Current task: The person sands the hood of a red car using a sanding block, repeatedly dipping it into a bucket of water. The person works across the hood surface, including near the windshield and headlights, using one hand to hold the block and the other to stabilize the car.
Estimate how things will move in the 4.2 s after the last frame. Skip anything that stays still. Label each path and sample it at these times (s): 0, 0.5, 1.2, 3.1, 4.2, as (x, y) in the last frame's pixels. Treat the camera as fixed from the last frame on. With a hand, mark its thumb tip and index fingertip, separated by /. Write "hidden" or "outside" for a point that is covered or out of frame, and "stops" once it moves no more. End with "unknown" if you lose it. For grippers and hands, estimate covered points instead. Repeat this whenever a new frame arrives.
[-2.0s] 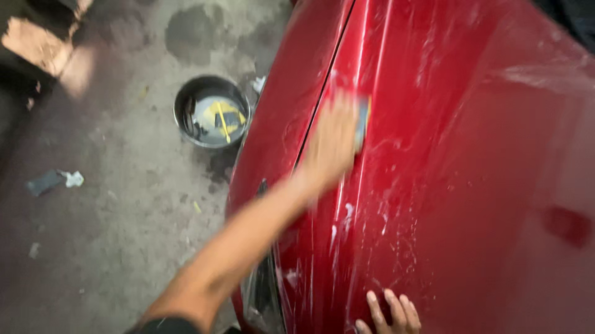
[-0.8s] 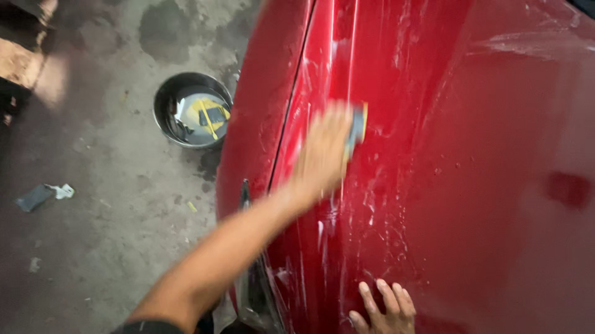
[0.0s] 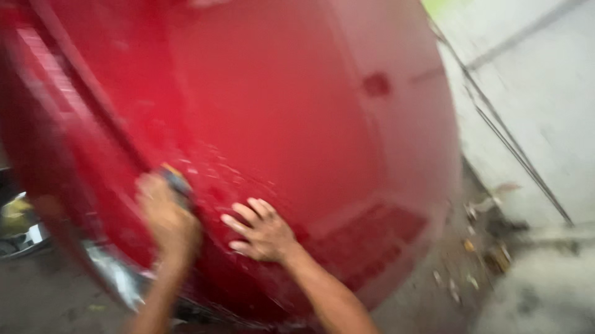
grey and yellow sanding block: (175, 182) (176, 193) (194, 211) hidden outside
left hand: (177, 201)/(158, 180) (182, 212)/(166, 196) (195, 229)/(184, 211) outside outside
right hand: (231, 245)/(228, 216) (259, 276)/(266, 247) (257, 271)/(267, 244) outside/(27, 47) (68, 168)/(103, 159)

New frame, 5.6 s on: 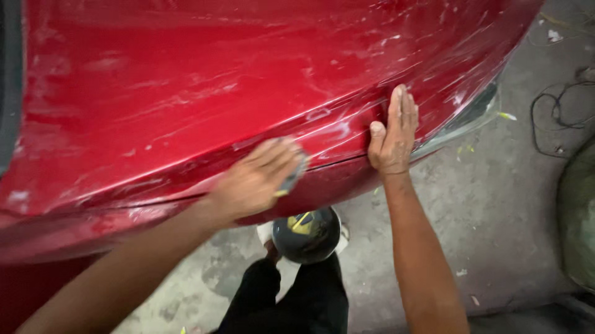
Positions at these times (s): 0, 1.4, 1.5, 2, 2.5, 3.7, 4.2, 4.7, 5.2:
grey and yellow sanding block: (293, 173) (370, 144) (365, 137) (393, 127) (389, 132) (434, 100) (438, 101) (438, 97) (384, 179)
left hand: (280, 181)/(294, 153) (358, 150)/(383, 137) (344, 152)/(369, 141) (370, 146)/(399, 132) (381, 144)/(407, 132) (410, 121)/(440, 102) (420, 111)/(449, 97) (421, 98)/(432, 94) (365, 193)/(387, 187)
right hand: (375, 120)/(399, 89) (376, 274)/(381, 264) (376, 275)/(380, 266) (376, 286)/(380, 278) (378, 285)/(383, 278) (384, 288)/(386, 281) (386, 290)/(389, 282) (389, 285)/(392, 278) (361, 263)/(375, 249)

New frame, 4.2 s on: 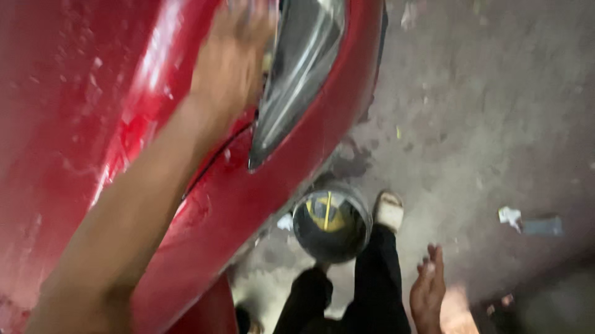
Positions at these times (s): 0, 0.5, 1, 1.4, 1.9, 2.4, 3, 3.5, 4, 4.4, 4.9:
grey and yellow sanding block: (266, 37) (278, 26) (269, 175) (336, 291) (389, 240) (381, 211) (436, 186) (374, 217) (366, 190) (372, 192) (381, 195)
black water bucket: (331, 222) (331, 222) (331, 222) (331, 222) (331, 222) (331, 223) (376, 198) (379, 190) stops
left hand: (262, 64)/(272, 21) (258, 46)/(268, 30) (260, 204)/(273, 184) (332, 295)/(336, 285) (310, 234)/(301, 227) (296, 217)/(289, 219) (339, 196)/(329, 193) (362, 217)/(360, 212) (357, 182)/(358, 182) (359, 190)/(357, 190) (360, 187)/(360, 191)
right hand: (431, 265)/(439, 248) (431, 258)/(441, 241) (357, 258)/(368, 231) (336, 295)/(334, 265) (379, 238)/(376, 239) (376, 202)/(380, 202) (427, 179)/(423, 181) (367, 225)/(372, 217) (359, 177)/(357, 181) (369, 186)/(365, 188) (364, 181)/(365, 181)

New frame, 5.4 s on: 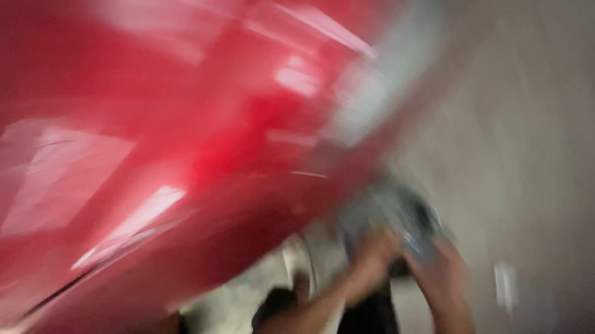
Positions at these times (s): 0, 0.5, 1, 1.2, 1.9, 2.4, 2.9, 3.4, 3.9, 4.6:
grey and yellow sanding block: (418, 243) (91, 65) outside outside outside outside outside outside outside outside
left hand: (394, 238)/(396, 235) (72, 132)/outside outside outside outside outside outside outside outside outside
right hand: (440, 228)/(424, 214) (61, 23)/(71, 33) outside outside outside outside outside outside outside outside

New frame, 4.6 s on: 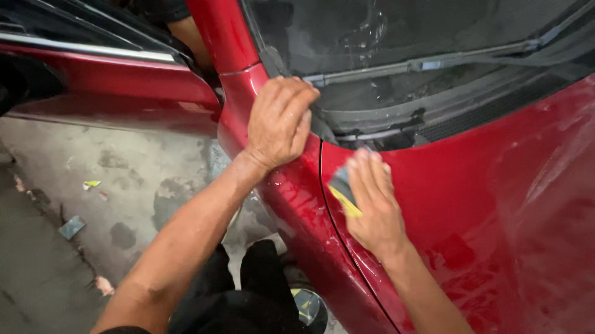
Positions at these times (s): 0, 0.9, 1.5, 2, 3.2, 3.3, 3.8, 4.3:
grey and yellow sanding block: (346, 191) (401, 182) (424, 185) (448, 192) (526, 144) (485, 165) (535, 148) (459, 191)
left hand: (308, 113)/(315, 92) (298, 118)/(307, 98) (292, 117)/(302, 99) (292, 118)/(298, 105) (337, 159)/(339, 136) (332, 155)/(332, 133) (340, 177)/(343, 146) (355, 195)/(372, 162)
right hand: (350, 199)/(360, 168) (395, 181)/(415, 158) (421, 188)/(458, 168) (443, 195)/(481, 181) (524, 140)/(531, 138) (476, 168)/(499, 155) (518, 148)/(546, 140) (452, 193)/(484, 176)

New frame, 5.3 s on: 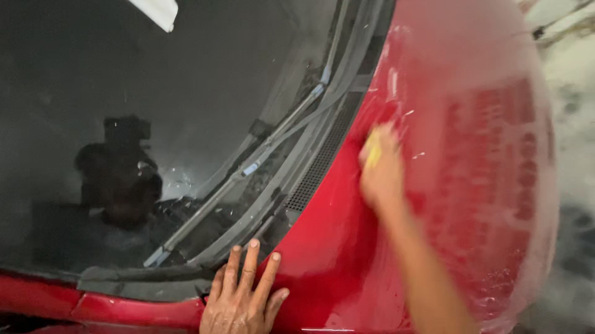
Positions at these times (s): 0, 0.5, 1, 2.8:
grey and yellow sanding block: (374, 149) (394, 107) (381, 174) (338, 260)
right hand: (369, 150)/(377, 131) (386, 116)/(398, 101) (395, 163)/(390, 157) (339, 248)/(344, 219)

